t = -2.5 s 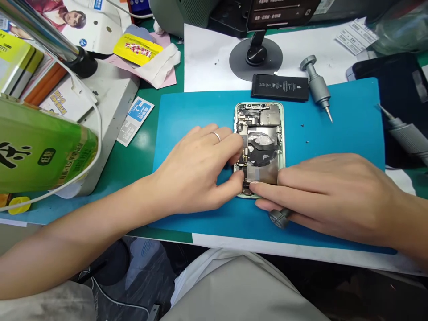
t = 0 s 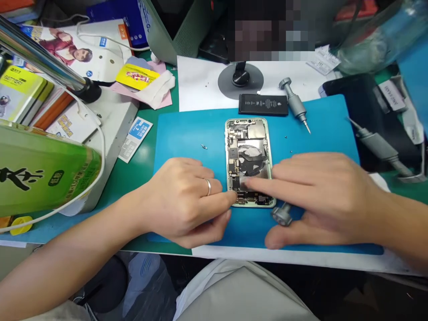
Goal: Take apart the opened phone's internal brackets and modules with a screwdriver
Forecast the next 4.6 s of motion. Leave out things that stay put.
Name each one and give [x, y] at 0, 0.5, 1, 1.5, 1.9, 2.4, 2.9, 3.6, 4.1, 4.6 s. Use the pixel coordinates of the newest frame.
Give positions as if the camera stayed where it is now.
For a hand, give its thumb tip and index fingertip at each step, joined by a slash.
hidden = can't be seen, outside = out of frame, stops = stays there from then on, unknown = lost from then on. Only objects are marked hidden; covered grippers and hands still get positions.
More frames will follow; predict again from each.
grey precision screwdriver: [284, 214] [269, 216] [268, 217] [269, 215] [286, 205] hidden hidden hidden hidden [304, 180]
left hand: [228, 204]/[221, 210] [233, 210]/[229, 211] [234, 209]/[226, 209] [232, 207]/[223, 209] [233, 208]/[228, 207] [246, 214]/[250, 199] [245, 219]/[245, 199] [243, 208]/[248, 195] [243, 212]/[248, 197] [241, 218]/[234, 202]
right hand: [264, 242]/[251, 185] [259, 251]/[246, 194] [257, 251]/[250, 197] [260, 252]/[244, 187] [269, 201]/[264, 190] [286, 191]/[260, 191] [281, 188]/[263, 192] [286, 179]/[274, 192] [286, 182]/[269, 189] [269, 171]/[282, 179]

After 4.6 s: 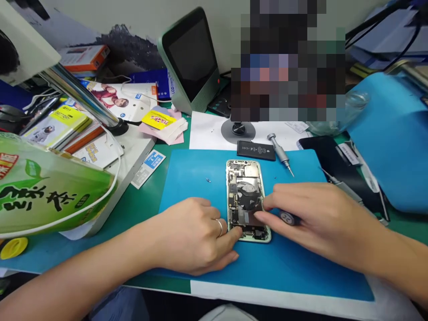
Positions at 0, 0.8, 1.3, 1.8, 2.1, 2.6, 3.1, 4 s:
grey precision screwdriver: [288, 218] [252, 208] stops
right hand: [260, 208]/[271, 215] [232, 206]/[257, 213] [233, 208]/[260, 213] [233, 205]/[260, 211] [233, 207]/[261, 213] [230, 208]/[261, 212] [232, 208]/[262, 215] [233, 209]/[262, 217]

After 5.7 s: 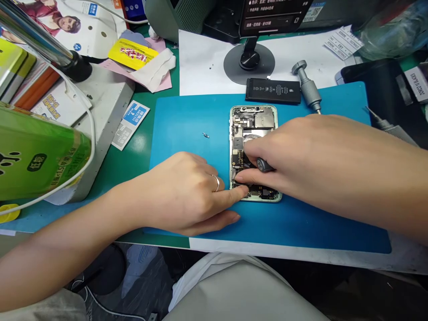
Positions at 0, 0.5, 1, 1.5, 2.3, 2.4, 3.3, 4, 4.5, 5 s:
grey precision screwdriver: [264, 165] [263, 167] [260, 177] [260, 175] [257, 177] [257, 177] [259, 176] [267, 168] [281, 157] [301, 142]
left hand: [237, 213]/[241, 191] [237, 215]/[240, 193] [243, 216]/[250, 195] [249, 219]/[246, 195] [252, 221]/[249, 194] [253, 222]/[250, 193] [254, 220]/[247, 195] [251, 219]/[247, 196] [247, 218]/[254, 192] [243, 217]/[252, 192]
right hand: [243, 171]/[274, 173] [243, 173]/[270, 175] [247, 175]/[255, 179] [250, 176]/[252, 181] [250, 177]/[256, 185] [249, 179]/[254, 184] [254, 172]/[255, 180] [252, 162]/[269, 172] [318, 54]/[287, 51] [273, 129]/[277, 144]

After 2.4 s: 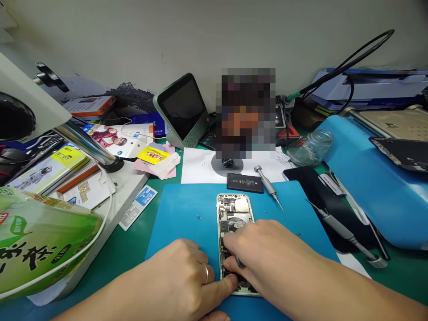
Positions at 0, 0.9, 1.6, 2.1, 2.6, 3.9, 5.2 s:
grey precision screwdriver: [239, 261] [240, 261] [243, 253] [249, 245] [256, 235] [241, 256] [240, 252]
left hand: outside/[234, 283] outside/[231, 286] [233, 320]/[231, 287] [230, 319]/[237, 281] [227, 318]/[235, 281] [224, 315]/[230, 281] [224, 314]/[227, 282]
right hand: [233, 263]/[237, 270] [235, 256]/[237, 265] [232, 246]/[245, 257] [257, 173]/[241, 168] [238, 223]/[242, 235] [228, 253]/[239, 264] [235, 260]/[240, 268]

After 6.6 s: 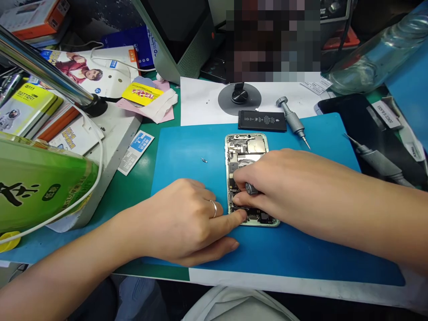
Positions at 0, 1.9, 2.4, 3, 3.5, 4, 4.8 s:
grey precision screwdriver: [251, 188] hidden hidden outside [409, 122] outside [399, 140]
left hand: [236, 240]/[241, 215] [235, 238]/[243, 214] [234, 241]/[243, 216] [236, 240]/[246, 218] [237, 230]/[253, 216] [236, 227]/[251, 217] [236, 207]/[247, 203]

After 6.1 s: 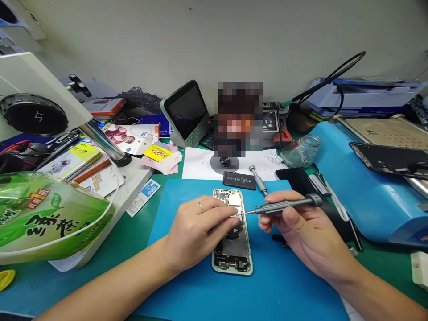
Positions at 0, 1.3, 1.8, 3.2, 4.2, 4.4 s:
grey precision screwdriver: [284, 206] [281, 211] [281, 212] [279, 214] [281, 214] [282, 213]
left hand: [236, 216]/[239, 213] [235, 220]/[238, 219] [234, 220]/[238, 220] [236, 225]/[242, 225] [238, 230]/[241, 221] [239, 231]/[240, 221]
right hand: [284, 207]/[268, 200] [279, 214]/[264, 206] [278, 217]/[264, 207] [271, 216]/[260, 208] stops

